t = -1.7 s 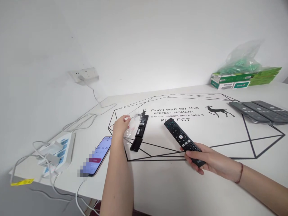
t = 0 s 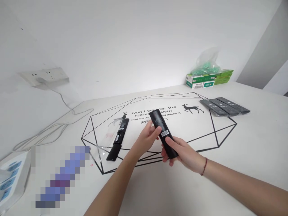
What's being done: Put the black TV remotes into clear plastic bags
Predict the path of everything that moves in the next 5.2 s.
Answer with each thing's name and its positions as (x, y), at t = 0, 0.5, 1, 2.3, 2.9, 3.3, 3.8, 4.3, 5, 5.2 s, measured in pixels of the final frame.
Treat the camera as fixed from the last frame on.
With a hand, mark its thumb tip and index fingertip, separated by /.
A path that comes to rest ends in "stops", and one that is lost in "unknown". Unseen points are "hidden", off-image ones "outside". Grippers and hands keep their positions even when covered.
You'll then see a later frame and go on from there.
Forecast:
black TV remote: (163, 133) (166, 130) (165, 131) (136, 126) (130, 126) (130, 126) (128, 132) (126, 135) (129, 128) (127, 131)
black battery cover: (170, 148) (172, 146) (171, 147) (168, 149) (161, 153) (164, 152) (146, 161) (120, 155) (120, 153) (120, 153)
left hand: (161, 126)/(162, 124) (166, 131)/(169, 129) unknown
right hand: (166, 136)/(161, 145) (167, 137)/(162, 142) (166, 138)/(162, 143) (165, 144)/(165, 148) (160, 150)/(159, 143) (165, 148)/(162, 141) (154, 167)/(146, 154) (127, 162)/(124, 156) (149, 150)/(146, 145) (182, 123)/(180, 122)

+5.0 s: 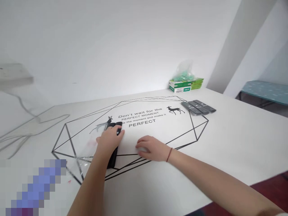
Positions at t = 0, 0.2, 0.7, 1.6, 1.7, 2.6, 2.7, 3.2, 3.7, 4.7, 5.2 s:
black TV remote: (191, 108) (191, 108) (191, 109) (183, 112) (171, 112) (141, 126) (142, 126) (141, 128) (145, 130) (147, 140) (143, 149)
clear plastic bag: (191, 108) (191, 108) (191, 109) (183, 112) (171, 112) (141, 126) (142, 126) (141, 128) (145, 130) (143, 132) (79, 138)
left hand: (122, 130)/(121, 128) (130, 130)/(129, 126) (137, 132)/(137, 130) (142, 133)/(143, 132) (145, 133)/(145, 132) (142, 125)/(146, 123) (143, 125)/(146, 124) (138, 123)/(146, 124) (142, 125)/(148, 127) (140, 122)/(142, 119) (67, 116)/(58, 111)
right hand: (139, 153)/(135, 148) (168, 123)/(166, 123) (190, 114)/(194, 114) (181, 115)/(184, 113) (173, 118)/(176, 115) (154, 147)/(155, 138) (154, 149)/(154, 140) (150, 146)/(148, 144) (155, 143)/(151, 147) (149, 152)/(147, 150) (147, 165)/(149, 161)

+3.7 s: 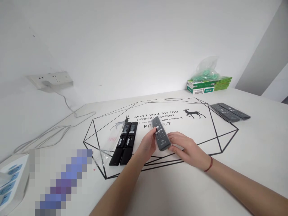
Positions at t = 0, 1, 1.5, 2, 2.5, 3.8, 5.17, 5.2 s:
black TV remote: (161, 133) (162, 144) (158, 152) (159, 152) (159, 152) (171, 134) (157, 133) (156, 132)
clear plastic bag: (161, 133) (158, 135) (104, 134) (109, 140) (110, 142) stops
left hand: (156, 127)/(163, 130) (155, 124)/(157, 121) (95, 114)/(89, 109) (113, 130)/(114, 127) (120, 134)/(120, 128) (168, 134)/(172, 140) (153, 131)/(161, 131) (152, 130)/(160, 130)
right hand: (170, 147)/(165, 150) (163, 155)/(161, 153) (161, 168)/(163, 165) (162, 170)/(165, 167) (162, 169)/(166, 167) (174, 133)/(171, 149) (163, 148)/(161, 152) (163, 148)/(161, 153)

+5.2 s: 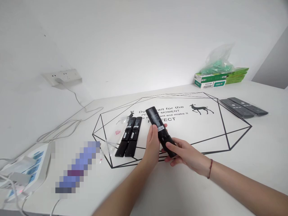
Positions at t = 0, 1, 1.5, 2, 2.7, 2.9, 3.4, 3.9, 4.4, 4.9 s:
black TV remote: (159, 127) (147, 128) (143, 127) (140, 132) (134, 134) (134, 134) (139, 130) (143, 126) stops
black TV remote: (237, 108) (237, 108) (237, 108) (237, 108) (237, 108) (237, 108) (237, 108) (235, 106) (238, 107) (168, 114)
clear plastic bag: (237, 108) (237, 108) (237, 108) (237, 108) (237, 108) (237, 108) (237, 108) (235, 106) (238, 107) (168, 114)
black battery cover: (169, 146) (170, 150) (166, 154) (163, 157) (150, 158) (141, 153) (140, 150) stops
left hand: (154, 125)/(163, 125) (150, 132)/(148, 128) (147, 129)/(146, 125) (145, 127)/(142, 123) (142, 125)/(140, 123) (143, 127)/(141, 124) (144, 129)/(142, 124) (152, 130)/(151, 125) (161, 130)/(161, 126) (163, 114)/(168, 115)
right hand: (165, 143)/(164, 147) (164, 146)/(166, 151) (164, 156)/(158, 145) (165, 165)/(158, 152) (155, 165)/(152, 157) (145, 164)/(143, 153) (154, 154)/(150, 142) (235, 112)/(236, 110) (234, 113)/(242, 113) (178, 117)/(182, 118)

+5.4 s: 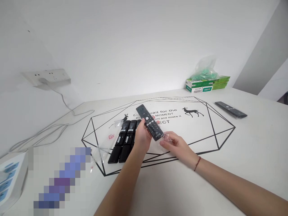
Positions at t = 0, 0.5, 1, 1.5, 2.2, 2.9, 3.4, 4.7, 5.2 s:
black TV remote: (150, 122) (158, 137) (158, 142) (155, 147) (157, 148) (160, 143) (165, 130) (156, 127) (154, 134)
clear plastic bag: (151, 124) (154, 128) (145, 120) (108, 127) (112, 135) (111, 136) stops
black battery cover: hidden hidden hidden hidden hidden hidden (172, 144) (162, 142) (164, 139)
left hand: (144, 118)/(153, 117) (147, 117)/(153, 114) (144, 116)/(142, 111) (103, 113)/(103, 110) (116, 129)/(117, 125) (120, 123)/(120, 119) (159, 124)/(167, 124) (156, 125)/(160, 124) (154, 127)/(151, 123)
right hand: (160, 141)/(167, 144) (159, 148)/(158, 146) (157, 157)/(159, 153) (157, 161)/(161, 158) (157, 160)/(161, 159) (162, 139)/(162, 156) (166, 132)/(166, 137) (161, 139)/(160, 143) (165, 135)/(166, 138)

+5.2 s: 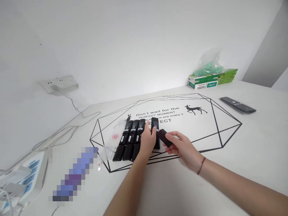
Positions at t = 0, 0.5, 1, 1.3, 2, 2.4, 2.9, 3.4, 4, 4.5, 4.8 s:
black TV remote: (155, 133) (156, 130) (149, 128) (148, 128) stops
black TV remote in clear bag: (238, 105) (238, 105) (238, 105) (238, 105) (238, 105) (238, 105) (238, 105) (238, 105) (236, 105) (223, 104) (185, 109)
black battery cover: (165, 137) (167, 135) (162, 145) (166, 148) (165, 157) (154, 156) (146, 153) stops
left hand: (154, 126)/(152, 122) (160, 135)/(158, 132) (152, 131)/(153, 130) (151, 131)/(152, 129) (147, 126)/(152, 124) (145, 125)/(150, 122) (146, 126)/(151, 124) (150, 127)/(153, 125) (152, 127)/(155, 127) (156, 129)/(159, 129) (158, 129)/(161, 127)
right hand: (165, 134)/(166, 137) (168, 131)/(169, 135) (162, 143)/(162, 139) (165, 146)/(164, 146) (174, 165)/(167, 158) (159, 162)/(153, 155) (153, 164)/(147, 151) (175, 128)/(173, 124) (234, 110)/(245, 108) (221, 105)/(224, 104) (190, 115)/(189, 111)

